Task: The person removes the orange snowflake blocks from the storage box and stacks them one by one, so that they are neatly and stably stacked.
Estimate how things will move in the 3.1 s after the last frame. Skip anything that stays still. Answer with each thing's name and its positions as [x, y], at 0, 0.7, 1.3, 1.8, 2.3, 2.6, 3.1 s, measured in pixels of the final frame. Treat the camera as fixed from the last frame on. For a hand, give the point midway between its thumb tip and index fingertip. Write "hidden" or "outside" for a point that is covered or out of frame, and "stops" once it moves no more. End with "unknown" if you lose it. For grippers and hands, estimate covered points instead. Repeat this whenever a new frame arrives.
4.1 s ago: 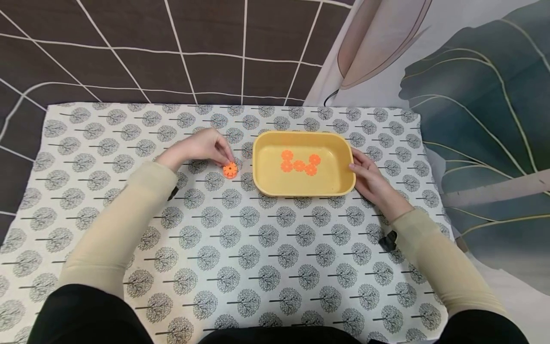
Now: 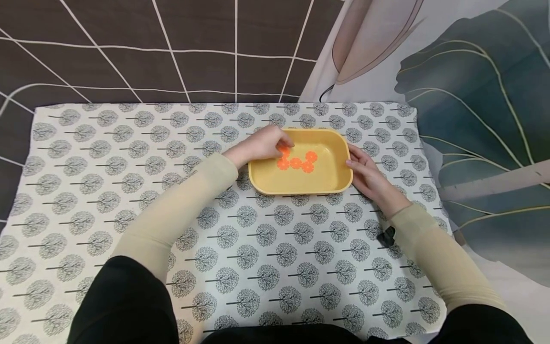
orange snowflake block: [284, 151] [283, 156] [284, 160] [283, 162] [282, 165] [280, 165] [278, 151]
left hand: [290, 150] [288, 152] [290, 156] [288, 163] [286, 163] [287, 162] [283, 146]

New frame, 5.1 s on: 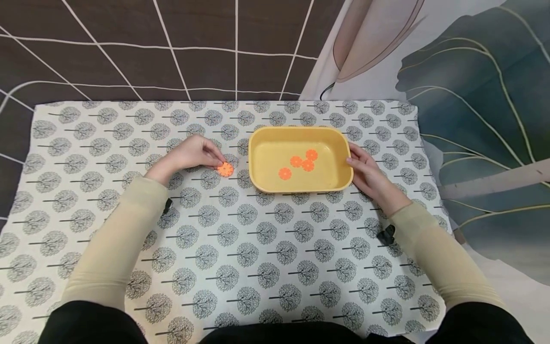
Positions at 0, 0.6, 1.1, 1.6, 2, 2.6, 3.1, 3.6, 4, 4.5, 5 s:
left hand: [225, 162] [225, 163] [226, 163] [229, 149] [249, 142] [283, 149] [293, 161] [290, 171] [290, 175] [289, 174] [293, 170]

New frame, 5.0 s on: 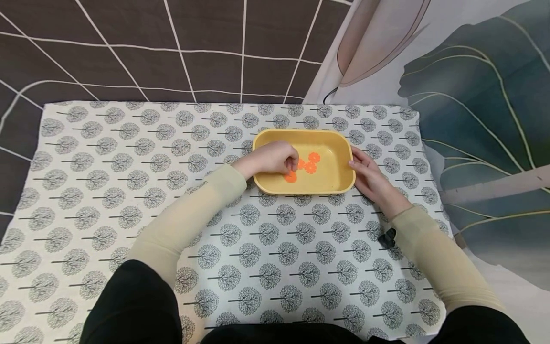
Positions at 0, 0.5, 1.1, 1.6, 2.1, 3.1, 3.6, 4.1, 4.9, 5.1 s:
orange snowflake block: [290, 177] [294, 170] [275, 160] [250, 158] [231, 163] [229, 170] stops
left hand: [295, 172] [298, 164] [278, 154] [250, 150] [231, 156] [229, 163] [229, 164] [230, 158] [266, 147] [274, 147]

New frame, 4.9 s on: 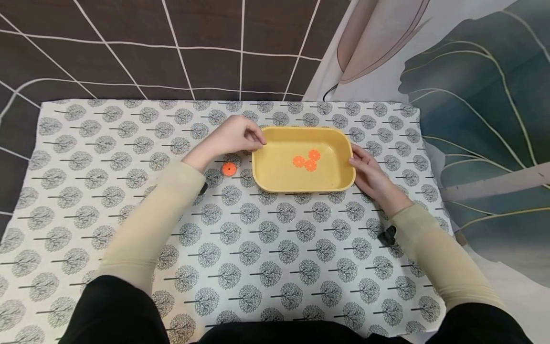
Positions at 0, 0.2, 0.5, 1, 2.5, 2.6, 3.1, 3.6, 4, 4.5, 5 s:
orange snowflake block: [298, 161] [298, 161] [298, 161] [298, 161] [297, 162] [296, 163] [295, 163] [281, 150] [261, 138] [236, 145] [229, 160]
left hand: [265, 145] [273, 145] [284, 147] [298, 152] [303, 160] [302, 159] [300, 155] [285, 142] [263, 132] [236, 139] [231, 154]

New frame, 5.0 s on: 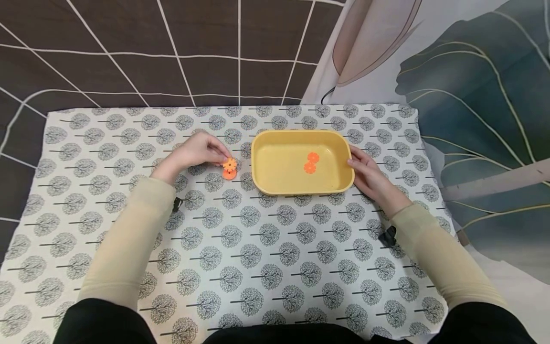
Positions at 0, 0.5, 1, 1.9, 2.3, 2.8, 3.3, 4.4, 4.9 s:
left hand: [231, 158] [230, 164] [230, 165] [230, 164] [237, 150] [271, 141] [298, 150] [314, 164] [316, 167]

